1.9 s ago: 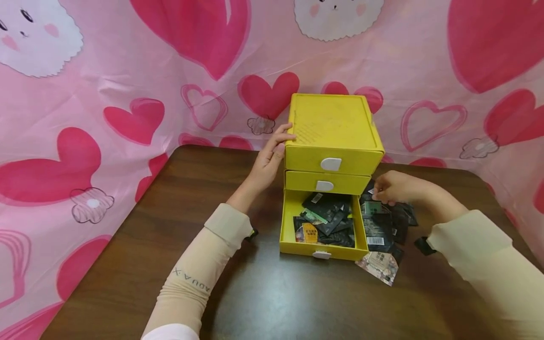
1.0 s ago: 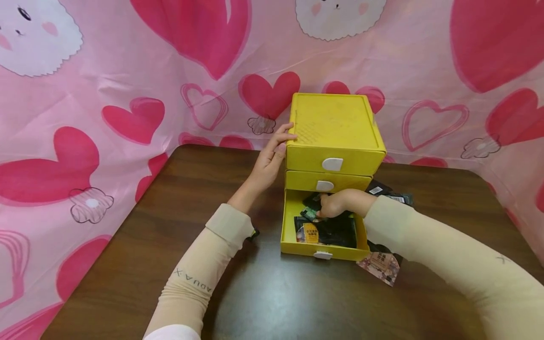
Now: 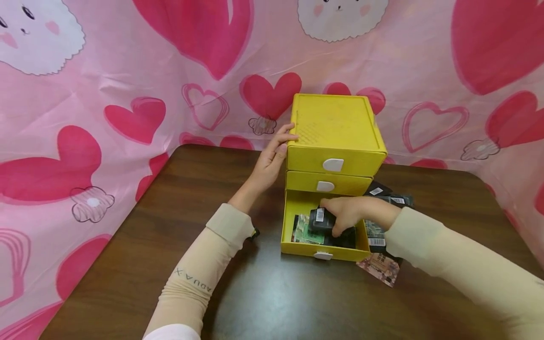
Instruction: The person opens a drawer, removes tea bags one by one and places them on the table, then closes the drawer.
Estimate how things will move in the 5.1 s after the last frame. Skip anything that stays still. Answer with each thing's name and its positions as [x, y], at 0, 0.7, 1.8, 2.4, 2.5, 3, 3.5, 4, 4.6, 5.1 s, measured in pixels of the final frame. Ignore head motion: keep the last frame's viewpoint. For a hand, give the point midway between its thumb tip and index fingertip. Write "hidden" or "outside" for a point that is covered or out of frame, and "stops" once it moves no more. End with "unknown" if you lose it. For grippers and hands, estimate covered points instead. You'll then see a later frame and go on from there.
black tea bag with barcode: [326, 222] [376, 211] [383, 206] [395, 221] stops
light green patterned tea bag: [308, 230] [308, 230] [308, 230] [308, 230] [308, 230] [308, 230] [308, 230] [311, 240] [314, 239] [331, 221]
right hand: [327, 225] [372, 216] [372, 206] [339, 253] [339, 257] [313, 215] [309, 217] [307, 225] [314, 228] [334, 208]

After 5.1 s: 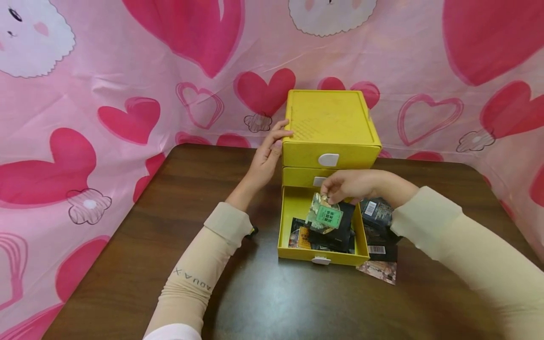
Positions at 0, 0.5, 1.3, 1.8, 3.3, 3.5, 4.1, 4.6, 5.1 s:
light green patterned tea bag: [326, 215] [362, 206] [376, 202] [377, 212] stops
black tea bag with barcode: [338, 229] [338, 229] [338, 229] [338, 229] [331, 232] [331, 232] [332, 238] [334, 239] [336, 231]
right hand: [329, 203] [368, 196] [384, 194] [387, 188] [318, 216] [315, 215] [323, 227] [327, 230] [334, 217]

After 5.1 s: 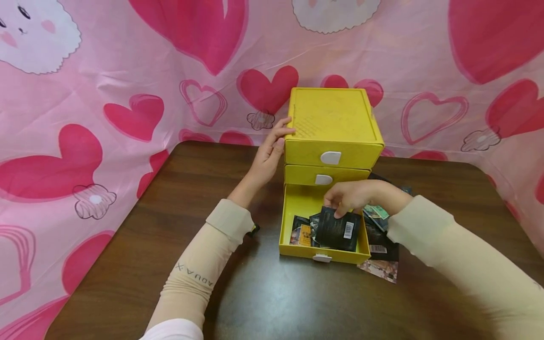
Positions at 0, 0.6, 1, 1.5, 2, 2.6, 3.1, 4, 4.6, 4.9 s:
black tea bag with barcode: [337, 229] [371, 212] [395, 203] [383, 195] [377, 204] stops
floral tea bag with teal label: hidden [329, 232] [329, 232] [329, 232] [329, 232] [329, 232] [329, 232] [329, 232] [328, 227] [338, 219]
right hand: [336, 215] [371, 199] [398, 192] [392, 183] [387, 180] [346, 197] [316, 209] [317, 219] [322, 210] [334, 201]

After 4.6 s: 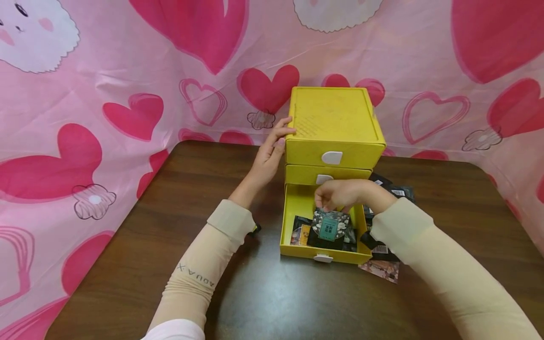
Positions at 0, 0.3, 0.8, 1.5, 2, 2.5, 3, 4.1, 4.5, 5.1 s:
floral tea bag with teal label: [330, 228] [340, 219] [371, 211] [400, 195] [385, 193] stops
right hand: [323, 210] [335, 201] [373, 192] [408, 178] [395, 180] [403, 185] [384, 182] [321, 215] [327, 225] [326, 225]

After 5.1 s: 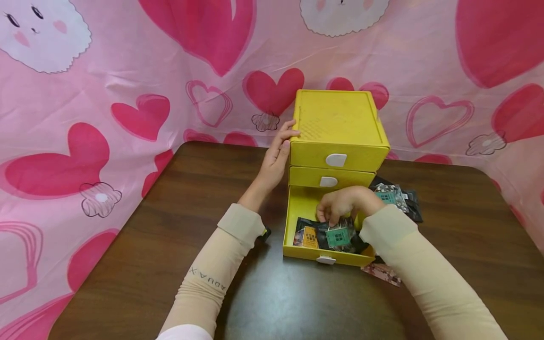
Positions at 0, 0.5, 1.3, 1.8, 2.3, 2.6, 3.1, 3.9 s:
dark tea bag with green label: [337, 236] [336, 228] [365, 214] [404, 207] [396, 200] [387, 202] [384, 207] [380, 203]
right hand: [330, 226] [330, 214] [367, 197] [415, 192] [415, 193] [403, 194] [388, 185] [299, 214]

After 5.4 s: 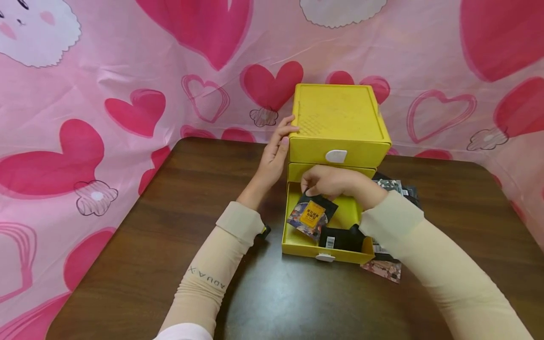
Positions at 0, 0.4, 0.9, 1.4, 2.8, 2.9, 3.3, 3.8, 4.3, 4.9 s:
tea bag with orange label: [312, 214] [322, 206] [354, 204] [389, 201] [383, 197] [383, 197] [383, 197] [383, 197] [383, 197] hidden
right hand: [307, 195] [320, 184] [356, 181] [395, 179] [367, 189] [354, 195] [319, 214] [326, 223] [329, 228] [329, 215]

